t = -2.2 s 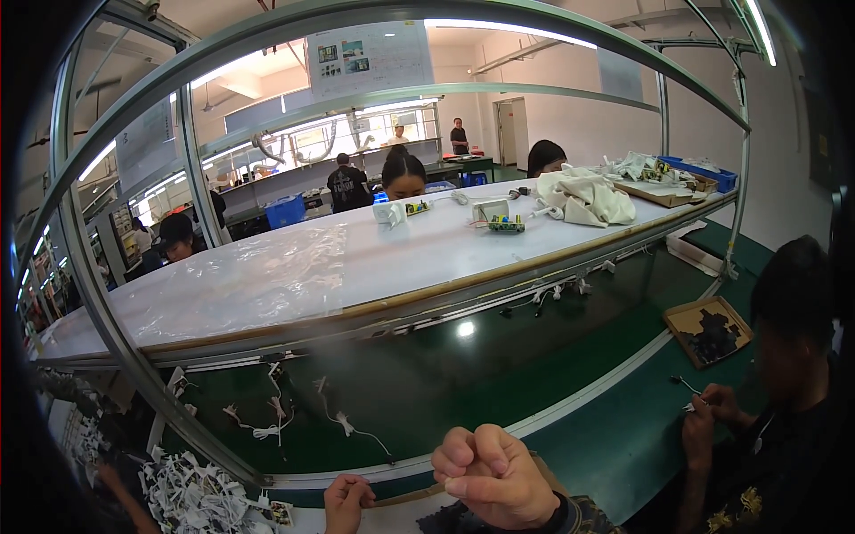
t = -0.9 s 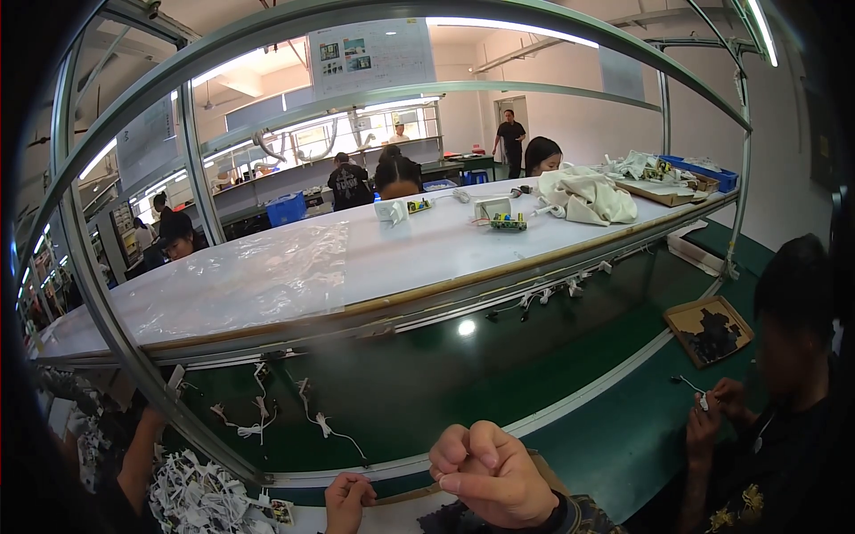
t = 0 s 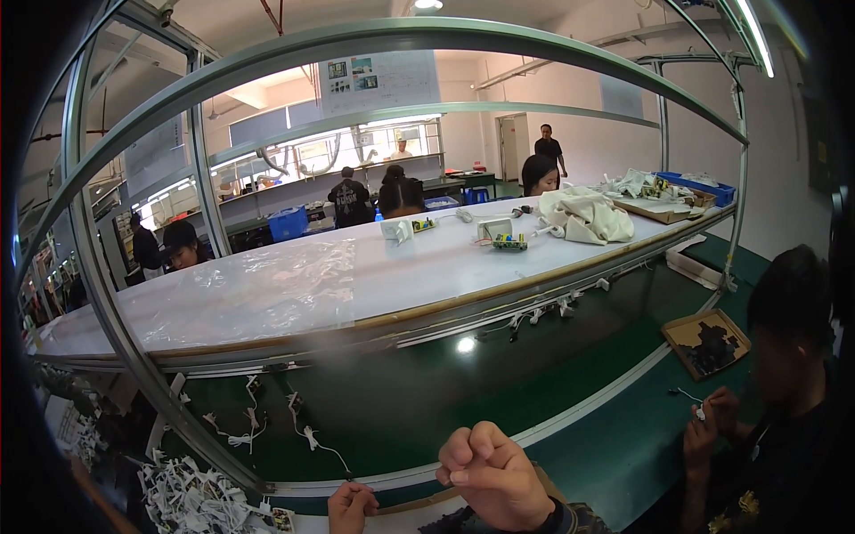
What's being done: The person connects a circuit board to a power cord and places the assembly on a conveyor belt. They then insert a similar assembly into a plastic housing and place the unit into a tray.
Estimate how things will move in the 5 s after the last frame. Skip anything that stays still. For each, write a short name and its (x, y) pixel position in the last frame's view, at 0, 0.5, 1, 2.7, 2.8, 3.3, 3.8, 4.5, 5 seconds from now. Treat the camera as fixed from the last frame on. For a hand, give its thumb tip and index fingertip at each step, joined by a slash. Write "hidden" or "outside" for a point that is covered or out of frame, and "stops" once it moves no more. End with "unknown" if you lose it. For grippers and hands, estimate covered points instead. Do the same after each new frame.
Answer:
right hand: (457, 482)/(492, 457) (486, 460)/(488, 453) (489, 459)/(489, 454) (446, 483)/(477, 456) (447, 482)/(478, 454) (446, 486)/(479, 458) (456, 481)/(481, 458) (498, 479)/(495, 472) (495, 485)/(492, 476)

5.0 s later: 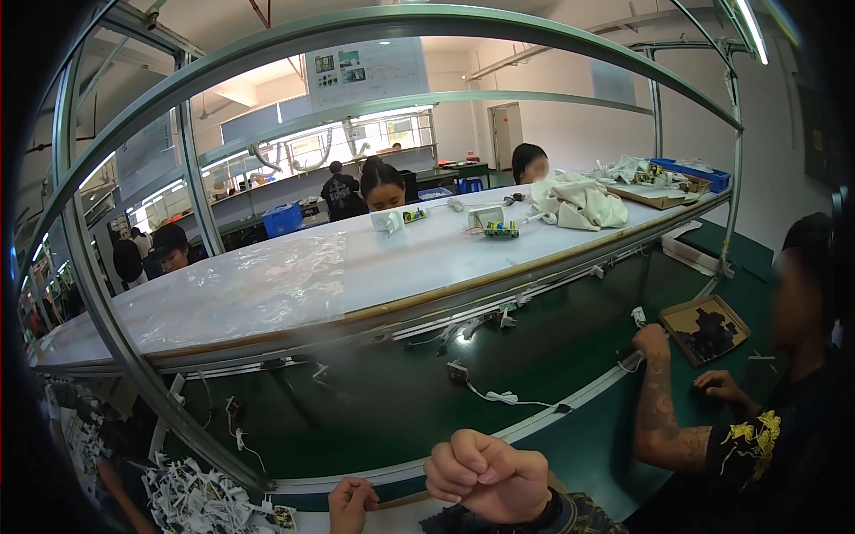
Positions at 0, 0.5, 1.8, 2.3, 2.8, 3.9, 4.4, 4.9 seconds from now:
left hand: (365, 484)/(374, 494) (365, 485)/(374, 495) (377, 482)/(384, 480) (383, 480)/(389, 479) (383, 480)/(389, 478) (393, 483)/(398, 484) (387, 488)/(391, 488) (372, 473)/(377, 473)
right hand: (492, 475)/(490, 466) (491, 479)/(488, 472) (456, 460)/(471, 456) (446, 457)/(466, 452) (436, 467)/(452, 465) (441, 455)/(450, 452) (450, 463)/(459, 453) (477, 461)/(483, 445)

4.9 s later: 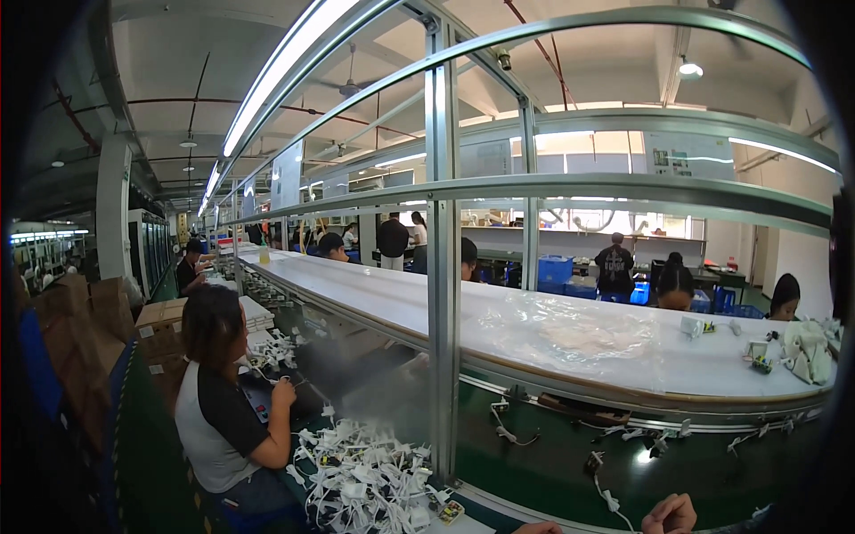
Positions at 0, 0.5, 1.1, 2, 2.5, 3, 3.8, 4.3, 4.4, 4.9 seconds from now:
charger assembly with bundled white cord: (609, 498) (609, 498) (609, 498) (582, 487) (583, 486) (585, 485) (570, 480) stops
left hand: (555, 513)/(555, 516) (555, 533)/outside outside unknown
right hand: (648, 531)/(662, 520) (640, 523)/(650, 522) (611, 524)/(618, 520) (596, 508)/(593, 507) (585, 513)/(584, 513) (583, 514)/(584, 512) (561, 530)/(562, 528) (568, 523)/(570, 521) (574, 520)/(575, 518) (584, 523)/(587, 514)

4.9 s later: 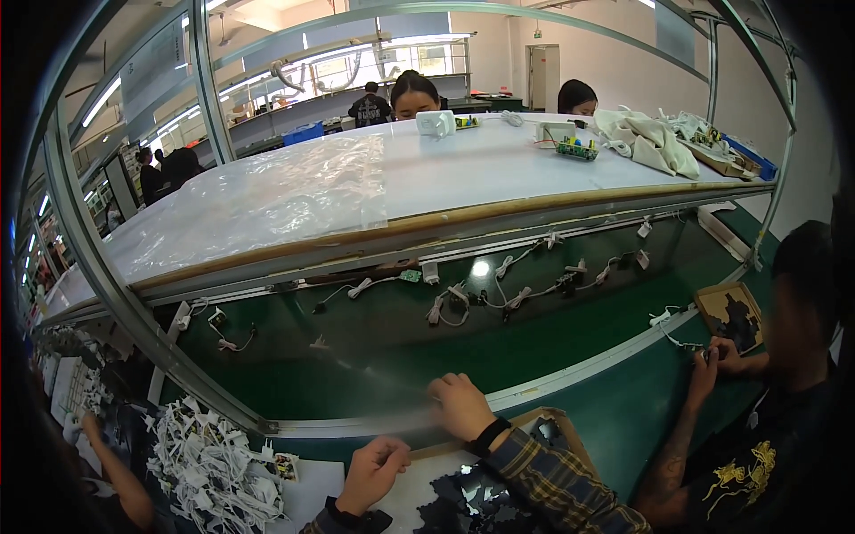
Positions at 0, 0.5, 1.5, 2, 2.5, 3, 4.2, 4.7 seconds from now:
white charger with circuit board and cord: (418, 275) (418, 275) (375, 370) (384, 437) (388, 425) (394, 438) (405, 424) (390, 440)
charger assembly with bundled white cord: (370, 372) (279, 393) stops
left hand: (401, 451)/(406, 450) (402, 447)/(409, 448) (387, 440)/(406, 441) (381, 437)/(382, 421) (389, 420)/(393, 409) (374, 415)/(399, 413) (379, 416)/(385, 409) (363, 412)/(370, 404)
right hand: (437, 404)/(433, 393) (432, 392)/(433, 382) (390, 378)/(378, 364) (446, 486)/(432, 467) (429, 468)/(427, 455) (400, 429)/(396, 420) (402, 433)/(389, 399) (398, 439)/(384, 420)

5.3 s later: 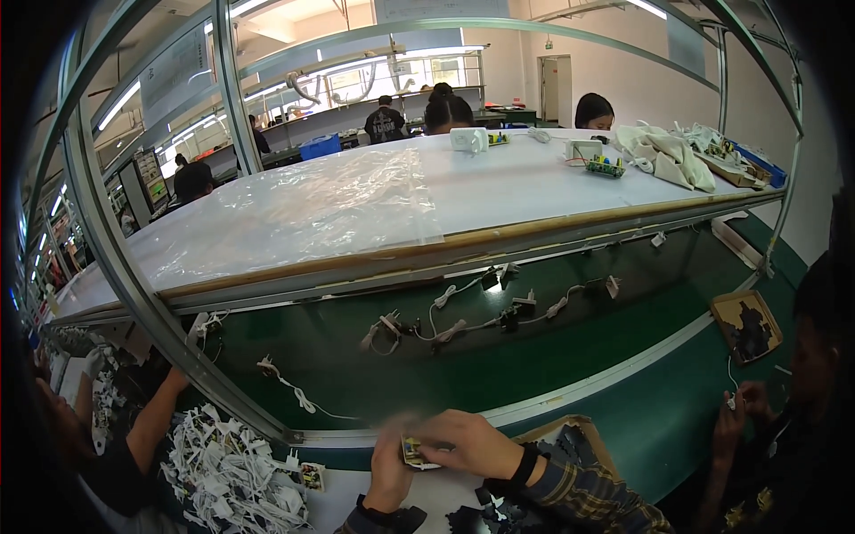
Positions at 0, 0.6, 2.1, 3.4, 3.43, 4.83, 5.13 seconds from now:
white charger with circuit board and cord: (418, 451) (428, 451) (440, 449) (432, 434) (431, 433) (332, 318) (332, 318)
left hand: (389, 423)/(407, 416) (399, 424)/(418, 417) (416, 427)/(430, 417) (422, 430)/(434, 419) (426, 432)/(435, 420) (423, 435)/(418, 425) (429, 437)/(425, 427)
right hand: (427, 451)/(415, 433) (436, 449)/(422, 430) (444, 432)/(440, 416) (423, 442)/(421, 415) (423, 443)/(420, 416) (454, 324)/(460, 312) (457, 265)/(462, 250)

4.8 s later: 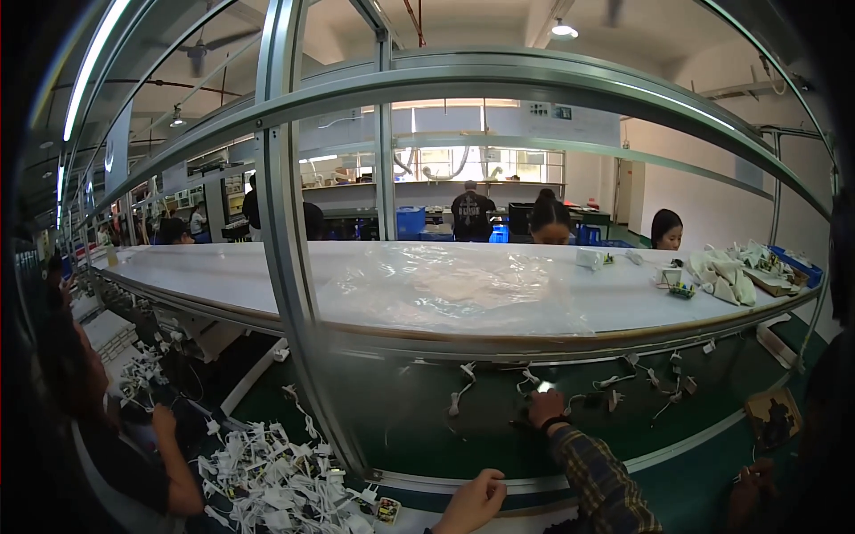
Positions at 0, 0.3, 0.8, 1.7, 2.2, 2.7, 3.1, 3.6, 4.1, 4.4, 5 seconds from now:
white charger with circuit board and cord: hidden hidden (525, 465) (510, 490) (494, 485) (501, 478) (498, 478) (497, 467) (504, 473) (504, 474) (517, 482)
left hand: (504, 485)/(497, 478) (508, 488)/(502, 480) (507, 487)/(516, 480) (498, 493)/(514, 492) (487, 483)/(493, 475) (496, 479)/(504, 469) (499, 475)/(505, 467) (501, 471)/(501, 457) (506, 475)/(510, 465) (507, 475)/(511, 466) (516, 478)/(524, 470)
right hand: (528, 404)/(535, 395) (550, 353)/(555, 342) (525, 456)/(516, 450) (532, 473)/(524, 449) outside outside (522, 533)/(514, 524) (527, 533)/(523, 526) outside/(519, 525) outside/(516, 524) (554, 487)/(551, 475)

